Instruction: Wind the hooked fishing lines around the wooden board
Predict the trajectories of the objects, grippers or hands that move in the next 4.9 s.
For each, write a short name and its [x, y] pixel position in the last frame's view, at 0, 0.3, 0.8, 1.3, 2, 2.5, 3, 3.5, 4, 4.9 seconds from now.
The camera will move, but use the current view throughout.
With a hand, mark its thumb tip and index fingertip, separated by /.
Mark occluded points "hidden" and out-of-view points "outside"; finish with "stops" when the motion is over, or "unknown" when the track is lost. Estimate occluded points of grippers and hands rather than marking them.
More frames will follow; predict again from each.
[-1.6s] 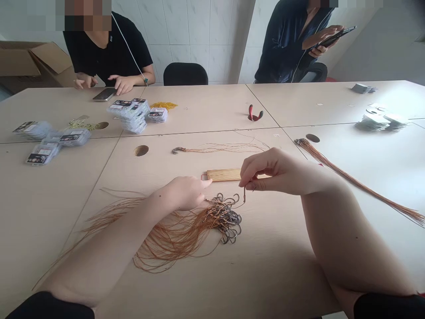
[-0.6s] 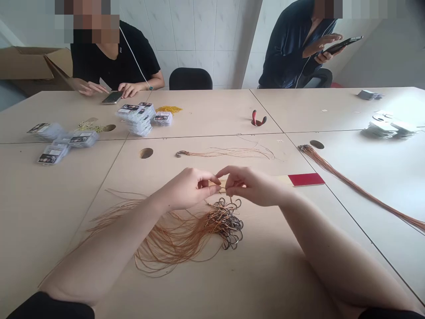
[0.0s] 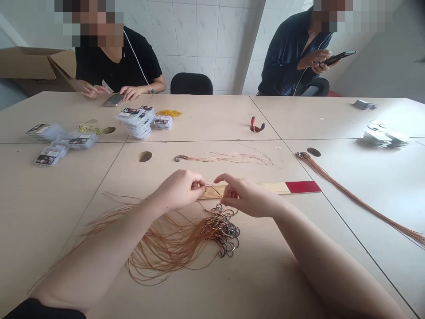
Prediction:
wooden board with red end: [263, 188] [263, 188] [263, 188] [257, 190] [261, 188] [262, 188] [260, 181] [260, 180] [260, 179] [264, 181]
orange fishing line with hook: [224, 200] [244, 201] [259, 193] [263, 187] [267, 181] [263, 183] [258, 181] [258, 180] [261, 182] [264, 182]
left hand: [205, 188]/[204, 194] [198, 190]/[194, 195] [199, 189]/[195, 194] [206, 203]/[202, 187] [203, 199]/[204, 188] [201, 199]/[204, 190] [200, 190]/[201, 176] [197, 184]/[205, 175] [201, 190]/[210, 180] [204, 189]/[213, 183]
right hand: [225, 202]/[216, 187] [239, 199]/[229, 190] [257, 188]/[246, 181] [265, 188]/[252, 179] [292, 175]/[285, 169] [310, 178]/[308, 174] [316, 175]/[320, 171] [213, 191]/[205, 180] stops

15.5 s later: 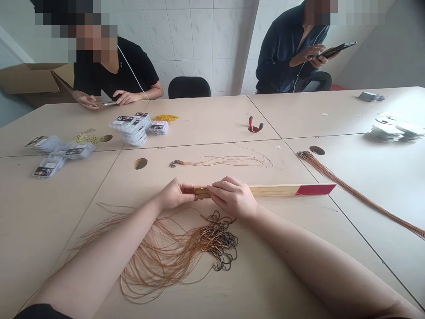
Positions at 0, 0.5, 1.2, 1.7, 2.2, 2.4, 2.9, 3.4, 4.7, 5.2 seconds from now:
right hand: [213, 194]/[207, 189] [213, 194]/[208, 189] [214, 194]/[202, 190] [213, 194]/[200, 187] [216, 191]/[205, 186] [216, 191]/[204, 184] [214, 193]/[205, 182] [215, 197]/[205, 180] [218, 195]/[206, 177] [217, 192]/[205, 185]

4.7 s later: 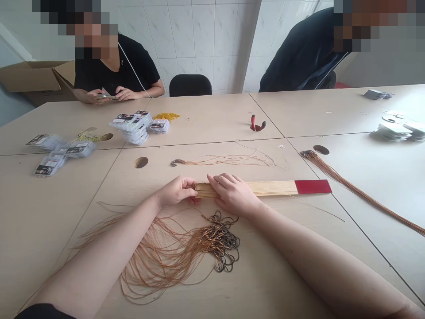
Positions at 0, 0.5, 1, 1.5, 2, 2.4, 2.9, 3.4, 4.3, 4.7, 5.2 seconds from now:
orange fishing line with hook: [268, 195] [267, 195] [268, 195] [268, 192] [271, 187] stops
left hand: [199, 194]/[201, 196] [198, 194]/[201, 195] [198, 192]/[201, 195] [197, 190]/[193, 197] [197, 193]/[193, 204] [197, 189]/[191, 200] [200, 189]/[199, 196] [201, 194]/[200, 195] [202, 194]/[207, 194] stops
right hand: [219, 194]/[207, 176] [219, 192]/[207, 185] [218, 192]/[208, 184] [222, 193]/[209, 188] [221, 194]/[212, 197] [223, 192]/[212, 193] [223, 190]/[211, 187] [220, 192]/[211, 187] [216, 194]/[202, 184] stops

